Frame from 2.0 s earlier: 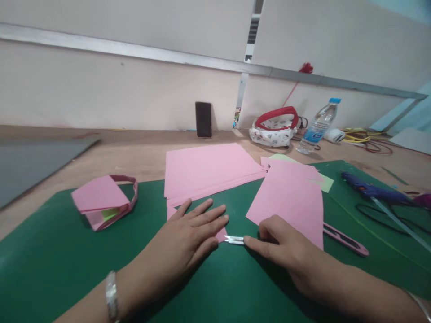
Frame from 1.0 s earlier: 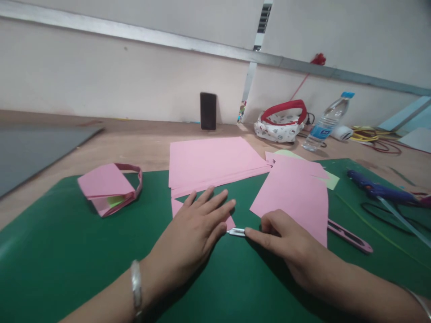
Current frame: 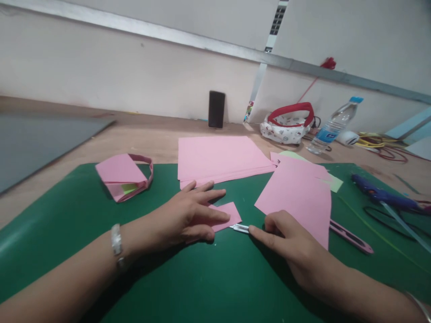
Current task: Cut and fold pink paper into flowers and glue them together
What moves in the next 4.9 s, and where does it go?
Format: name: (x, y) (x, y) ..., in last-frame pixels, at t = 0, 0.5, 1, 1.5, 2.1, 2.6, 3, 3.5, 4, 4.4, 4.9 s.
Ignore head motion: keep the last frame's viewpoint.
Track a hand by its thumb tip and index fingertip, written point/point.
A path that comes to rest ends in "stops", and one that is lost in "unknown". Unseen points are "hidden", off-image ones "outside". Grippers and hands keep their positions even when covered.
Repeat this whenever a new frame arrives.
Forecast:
silver craft knife: (244, 229) (238, 231) (239, 233) (234, 239) (228, 244) (223, 251) (216, 255) (207, 257) (197, 259) outside (259, 190)
folded pink paper square: (213, 207) (212, 207) (212, 207) (206, 210) (207, 209) (208, 210) (208, 209) (208, 210) (208, 210) (208, 209) (195, 212)
small pink paper strip: (226, 217) (224, 217) (225, 216) (218, 219) stops
left hand: (218, 240)/(230, 221) (219, 237)/(229, 220) (217, 238)/(231, 218) (204, 243)/(211, 235) (204, 242)/(213, 232) (205, 241)/(216, 230) (204, 242)/(217, 230) (204, 241)/(212, 234) (197, 223)/(214, 233) (199, 223)/(214, 230) (199, 232)/(211, 196)
right hand: (263, 241)/(258, 236) (259, 245)/(253, 240) (264, 249)/(242, 237) (258, 248)/(245, 238) (256, 255)/(257, 252) (248, 247)/(261, 259) (244, 259)/(251, 261) (240, 266)/(233, 255) (230, 262)/(221, 252) (221, 313)/(205, 292) (265, 198)/(253, 190)

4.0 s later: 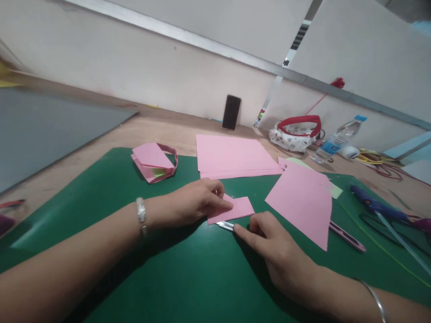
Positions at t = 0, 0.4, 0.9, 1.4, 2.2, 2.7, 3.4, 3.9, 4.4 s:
silver craft knife: (230, 227) (217, 263) (270, 184) (277, 189) stops
folded pink paper square: (226, 198) (226, 198) (216, 198) (219, 173) (229, 174) (258, 218) (258, 204) (249, 195) (248, 210)
small pink paper strip: (232, 211) (233, 211) (233, 209) (226, 208) (320, 209) stops
left hand: (217, 208)/(230, 218) (218, 209)/(230, 216) (219, 215)/(229, 187) (212, 173)/(214, 178) (222, 178)/(223, 169) (244, 212)/(248, 206) (245, 201)/(248, 199) (238, 189)/(236, 197) (248, 199)/(245, 205)
right hand: (246, 241)/(235, 235) (240, 277)/(225, 262) (277, 193)/(266, 186) (260, 198)/(250, 197) (315, 193)/(312, 186) (274, 194)/(278, 206) (285, 173)/(273, 189) (269, 206)/(265, 193) (267, 210)/(264, 206)

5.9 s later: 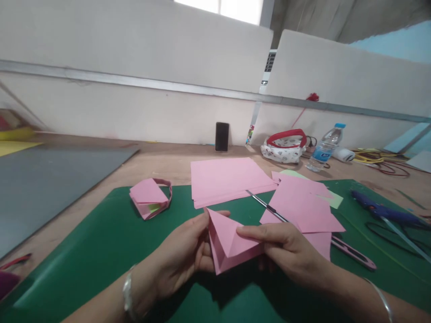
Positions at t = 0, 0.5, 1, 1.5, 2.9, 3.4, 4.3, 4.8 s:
folded pink paper square: (231, 241) (232, 238) (231, 240) (229, 237) (237, 247) (237, 242) (234, 231) (253, 264)
left hand: (218, 212)/(229, 217) (239, 249)/(242, 232) (233, 255)/(238, 235) (237, 255)/(234, 228) (240, 271)/(241, 242) (243, 261)/(238, 234) (234, 243)/(237, 247) (247, 271)/(243, 283)
right hand: (263, 248)/(236, 234) (260, 237)/(238, 235) (261, 240)/(236, 238) (258, 237)/(236, 239) (250, 237)/(251, 250) (252, 240)/(254, 250) (252, 236)/(256, 246) (251, 245)/(251, 250)

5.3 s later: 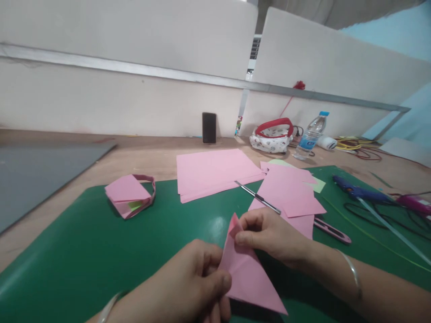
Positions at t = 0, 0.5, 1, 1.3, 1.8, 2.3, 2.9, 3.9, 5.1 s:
folded pink paper square: (246, 273) (249, 280) (248, 278) (249, 291) (206, 241) (214, 243) (211, 236) (226, 235) (220, 239)
left hand: (235, 282)/(232, 313) (233, 300)/outside (241, 292)/(239, 317) (240, 264)/(230, 289) (203, 202)/(185, 225) (203, 204)/(185, 232) (200, 201)/(188, 227) (227, 240)/(232, 229) (217, 234)/(211, 252)
right hand: (236, 245)/(242, 247) (241, 208)/(231, 219) (238, 230)/(240, 238) (231, 257)/(255, 265) (233, 249)/(241, 264) (240, 249)/(250, 258) (230, 249)/(224, 215) (237, 232)/(235, 235) (242, 239)/(240, 238)

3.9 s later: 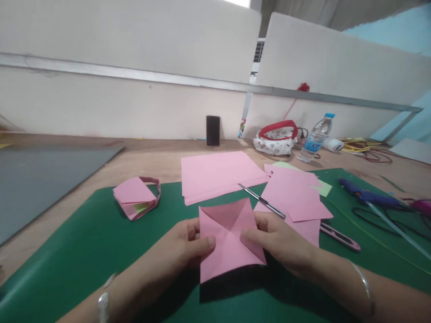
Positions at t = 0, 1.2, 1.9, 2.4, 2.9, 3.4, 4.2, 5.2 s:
folded pink paper square: (230, 239) (223, 243) (230, 231) (230, 230) (227, 244) (226, 245) (239, 244) (239, 235)
left hand: (230, 245)/(235, 233) (220, 238)/(214, 256) (221, 226)/(226, 225) (217, 230)/(219, 242) (213, 235)/(215, 244) (211, 234)/(213, 245) (230, 239)/(230, 246) (242, 251)/(243, 256)
right hand: (240, 236)/(239, 239) (245, 243)/(243, 242) (248, 224)/(257, 241) (248, 220)/(248, 201) (248, 228)/(243, 232) (244, 230)/(244, 234) (244, 232)/(241, 228) (243, 232)/(241, 227)

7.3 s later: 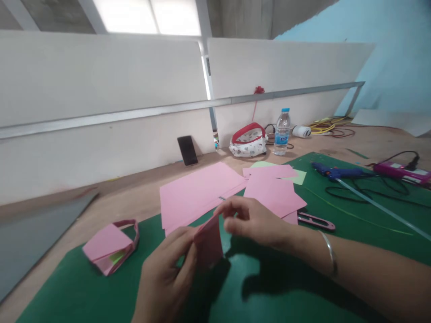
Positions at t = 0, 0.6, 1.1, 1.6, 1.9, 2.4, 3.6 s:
folded pink paper square: (209, 242) (210, 257) (201, 255) (203, 263) (205, 263) (202, 267) (205, 269)
left hand: (204, 245)/(213, 240) (197, 229)/(199, 247) (210, 230)/(215, 243) (208, 241)/(208, 224) (220, 244)/(219, 235) (216, 239)/(217, 247) (206, 254)/(217, 229)
right hand: (219, 228)/(219, 223) (220, 246)/(221, 252) (214, 291)/(222, 283) (218, 270)/(221, 266) (218, 294)/(223, 271) (209, 286)/(215, 258) (221, 261)/(208, 258)

